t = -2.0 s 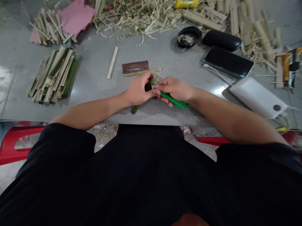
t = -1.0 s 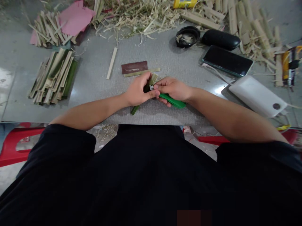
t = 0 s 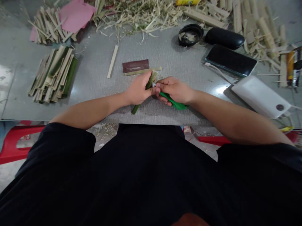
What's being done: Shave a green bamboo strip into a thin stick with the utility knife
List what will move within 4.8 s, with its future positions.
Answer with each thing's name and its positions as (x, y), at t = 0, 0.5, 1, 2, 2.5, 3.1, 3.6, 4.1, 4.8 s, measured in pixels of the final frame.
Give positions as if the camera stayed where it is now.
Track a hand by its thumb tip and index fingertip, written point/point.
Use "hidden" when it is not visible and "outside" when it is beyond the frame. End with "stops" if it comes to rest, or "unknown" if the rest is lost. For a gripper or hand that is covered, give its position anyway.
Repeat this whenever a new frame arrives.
green bamboo strip: (144, 92) (140, 87) (140, 94) (143, 97) stops
green utility knife: (170, 98) (178, 78) (172, 88) (170, 91) (171, 91) (172, 90) (171, 89) (171, 92) (170, 93)
left hand: (164, 94)/(148, 83) (161, 85)/(142, 77) (163, 78)/(146, 87) (161, 84)/(152, 94) (165, 84)/(154, 96) (159, 86)/(149, 95) (160, 84)/(148, 96) (166, 86)/(152, 99) (161, 86)/(148, 92)
right hand: (146, 83)/(159, 95) (165, 59)/(172, 72) (152, 85)/(164, 85) (149, 93)/(167, 93) (149, 92)/(169, 93) (156, 93)/(170, 94) (156, 95)/(174, 95) (150, 95)/(169, 97) (183, 56)/(168, 92)

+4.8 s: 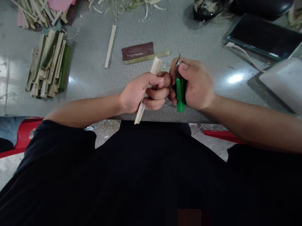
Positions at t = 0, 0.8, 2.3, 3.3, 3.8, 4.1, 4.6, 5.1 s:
green bamboo strip: (147, 90) (153, 83) (150, 86) (150, 86) (148, 84) (149, 86) stops
green utility knife: (179, 85) (186, 77) (179, 92) (179, 88) (183, 83) (181, 93) (181, 95) (178, 94)
left hand: (167, 76)/(152, 84) (163, 79)/(164, 74) (180, 84)/(160, 79) (178, 89)/(162, 76) (167, 86)/(160, 73) (178, 93)/(160, 75) (180, 96)/(163, 78) (175, 86)/(158, 79)
right hand: (202, 30)/(176, 83) (169, 59)/(173, 78) (155, 84)/(168, 91) (153, 75)/(169, 89) (163, 56)/(168, 87) (154, 83)/(167, 94) (157, 83)/(166, 96) (152, 79)/(166, 92)

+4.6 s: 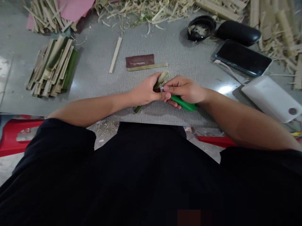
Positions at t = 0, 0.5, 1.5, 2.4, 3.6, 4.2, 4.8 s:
left hand: (177, 101)/(162, 85) (174, 92)/(158, 86) (173, 88)/(159, 86) (170, 93)/(157, 86) (171, 95)/(156, 87) (172, 97)/(155, 86) (175, 95)/(155, 88)
right hand: (158, 88)/(165, 100) (154, 85)/(165, 97) (154, 77)/(166, 95) (151, 85)/(166, 96) (151, 81)/(166, 96) (149, 83)/(165, 97) (148, 87)/(164, 99)

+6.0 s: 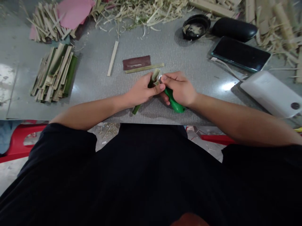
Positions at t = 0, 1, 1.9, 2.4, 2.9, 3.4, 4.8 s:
green utility knife: (171, 95) (179, 83) (176, 90) (177, 88) (176, 95) (174, 98) (173, 98)
left hand: (171, 88)/(156, 83) (154, 88)/(150, 84) (160, 91)/(154, 91) (159, 82)/(157, 82) (161, 93)/(157, 82) (168, 91)/(156, 84) unknown
right hand: (155, 67)/(163, 89) (158, 71)/(169, 78) (155, 81)/(166, 82) (160, 75)/(169, 89) (154, 89)/(164, 98) (149, 85)/(161, 97) (147, 83)/(163, 95)

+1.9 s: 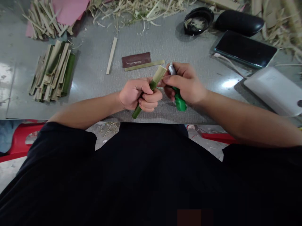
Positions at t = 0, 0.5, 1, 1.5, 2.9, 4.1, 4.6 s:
green utility knife: (176, 89) (177, 86) (177, 94) (175, 97) stops
left hand: (160, 89)/(154, 89) (159, 80)/(157, 80) (161, 91)/(158, 80) (168, 90)/(156, 83) unknown
right hand: (155, 79)/(166, 80) (160, 72)/(169, 87) (154, 87)/(164, 97) (148, 83)/(162, 95) (146, 81)/(163, 94) (150, 87)/(162, 94) (148, 85)/(163, 94)

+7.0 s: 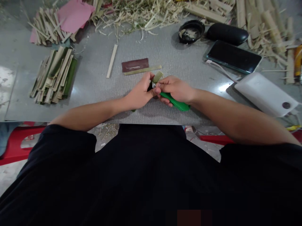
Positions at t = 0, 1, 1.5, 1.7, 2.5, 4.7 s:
left hand: (157, 91)/(154, 84) (162, 87)/(152, 82) (159, 97)/(157, 84) unknown
right hand: (144, 82)/(160, 95) (151, 79)/(163, 94) (154, 91)/(163, 98) (151, 90)/(162, 97) (147, 85)/(162, 96) (146, 83)/(159, 96)

